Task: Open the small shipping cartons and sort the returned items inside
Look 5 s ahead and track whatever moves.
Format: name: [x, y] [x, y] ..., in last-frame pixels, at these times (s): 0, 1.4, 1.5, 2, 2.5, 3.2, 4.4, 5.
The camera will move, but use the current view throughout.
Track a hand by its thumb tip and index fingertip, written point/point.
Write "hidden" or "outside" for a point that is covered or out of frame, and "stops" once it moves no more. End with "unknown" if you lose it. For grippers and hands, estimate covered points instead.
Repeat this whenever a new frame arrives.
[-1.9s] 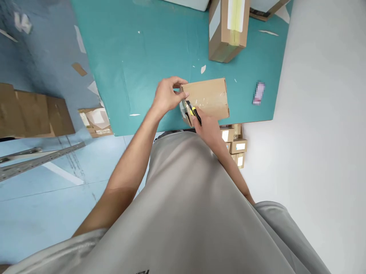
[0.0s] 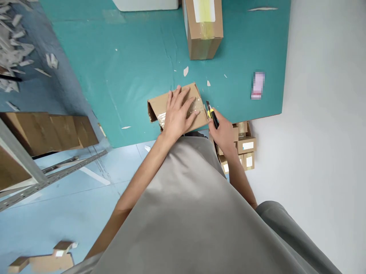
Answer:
small brown shipping carton: [178, 110] [176, 107] [177, 108] [180, 110] [180, 111] [182, 119] stops
black and yellow utility knife: [213, 115] [205, 112] [207, 115] [210, 111] [179, 126] [162, 139] [213, 115] [221, 99]
left hand: [202, 113]/[200, 96] [201, 110]/[199, 90] [202, 110]/[200, 90] [154, 128]/[156, 120] [164, 131]/[161, 123] [166, 136]/[164, 121] [155, 132]/[158, 120] [155, 126]/[154, 116]
right hand: [211, 118]/[209, 108] [206, 119]/[209, 108] [209, 123]/[210, 113] [208, 114]/[210, 105] [177, 130]/[176, 114] [166, 141]/[166, 133] [209, 117]/[211, 104] [212, 105]/[212, 100]

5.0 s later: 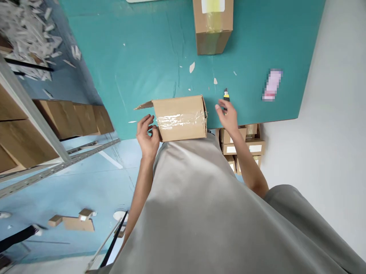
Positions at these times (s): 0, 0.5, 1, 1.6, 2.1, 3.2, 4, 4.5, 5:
small brown shipping carton: [180, 119] [181, 118] [179, 119] [199, 112] [188, 110] [184, 115] [186, 109] [186, 118] [186, 116]
white foam wrapping sheet: hidden hidden hidden [179, 119] [169, 110] [181, 127] stops
left hand: [154, 125]/[154, 115] [158, 125]/[158, 113] [145, 116]/[147, 111] unknown
right hand: [215, 106]/[217, 100] [206, 123]/[200, 109] [199, 117]/[206, 101] [237, 109]/[241, 100] [227, 107]/[223, 108] [189, 134]/[199, 127] [202, 131]/[208, 121] stops

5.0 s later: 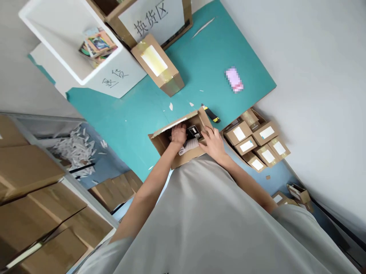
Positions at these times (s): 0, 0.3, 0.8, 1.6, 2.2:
small brown shipping carton: [183, 139] [184, 140] [163, 156] stops
black 365 book: [189, 132] [182, 133] [146, 108] [94, 94] [131, 93]
left hand: [186, 135]/[185, 129] [176, 133]/[173, 130] [134, 122]/[135, 109] [80, 117]/[81, 86] [124, 120]/[103, 92]
right hand: [200, 142]/[198, 133] [203, 134]/[200, 126] [164, 102]/[162, 88] [129, 88]/[128, 84] [138, 84]/[149, 79]

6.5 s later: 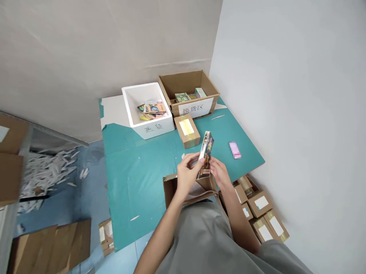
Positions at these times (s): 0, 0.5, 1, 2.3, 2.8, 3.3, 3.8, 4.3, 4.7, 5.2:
black 365 book: [205, 154] [193, 106] [170, 95] hidden hidden hidden hidden hidden hidden hidden
white foam wrapping sheet: [196, 191] [196, 191] [196, 191] [193, 193] [198, 168] [202, 165] [174, 185] [77, 221] [71, 234] [89, 226]
left hand: [203, 157]/[201, 154] [190, 114]/[184, 108] [162, 163]/[159, 162] [187, 193]/[187, 184] [191, 182]/[188, 181] [189, 178]/[186, 184] [187, 191]/[181, 189] [79, 238]/[76, 231] [114, 200]/[110, 205] [185, 210]/[183, 198]
right hand: [208, 160]/[206, 156] [204, 105]/[202, 104] [203, 143]/[203, 143] [204, 190]/[195, 187] [207, 167]/[201, 161] [201, 176]/[198, 172] [183, 189]/[178, 181] [155, 211]/[157, 202] [189, 199]/[194, 190] [207, 189]/[208, 188]

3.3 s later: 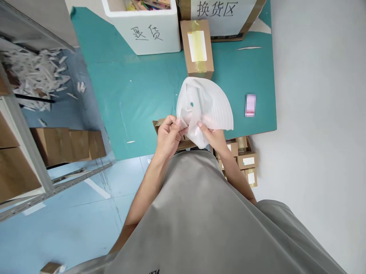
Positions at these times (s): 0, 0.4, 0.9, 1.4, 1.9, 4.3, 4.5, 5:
small brown shipping carton: [184, 135] [184, 135] [184, 135] [184, 135] [191, 132] [170, 108] [175, 109] [177, 114]
white foam wrapping sheet: [203, 109] [160, 123] [60, 129] [56, 138] [75, 137] hidden hidden hidden
left hand: [180, 120]/[177, 126] [176, 134]/[170, 130] [68, 144]/[62, 137] [100, 120]/[95, 123] [174, 150]/[175, 139] [158, 130]/[147, 121] [159, 136]/[147, 123] [154, 133]/[150, 126]
right hand: [197, 122]/[195, 117] [171, 130]/[168, 120] [134, 144]/[141, 135] [177, 144]/[186, 135] [201, 139]/[203, 138] [167, 142]/[167, 141] [181, 143]/[179, 142] [203, 132]/[205, 128]

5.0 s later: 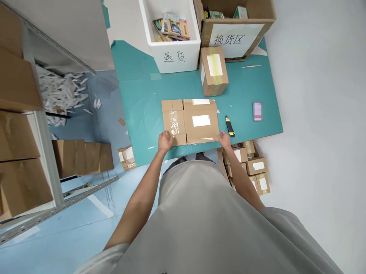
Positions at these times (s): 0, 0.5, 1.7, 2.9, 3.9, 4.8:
small brown shipping carton: [190, 122] [187, 129] [206, 191] [201, 217] stops
left hand: [175, 138]/[170, 131] [172, 136]/[164, 136] [210, 217]/[212, 210] [203, 250]/[206, 242] [221, 176]/[219, 167] [247, 180]/[246, 174]

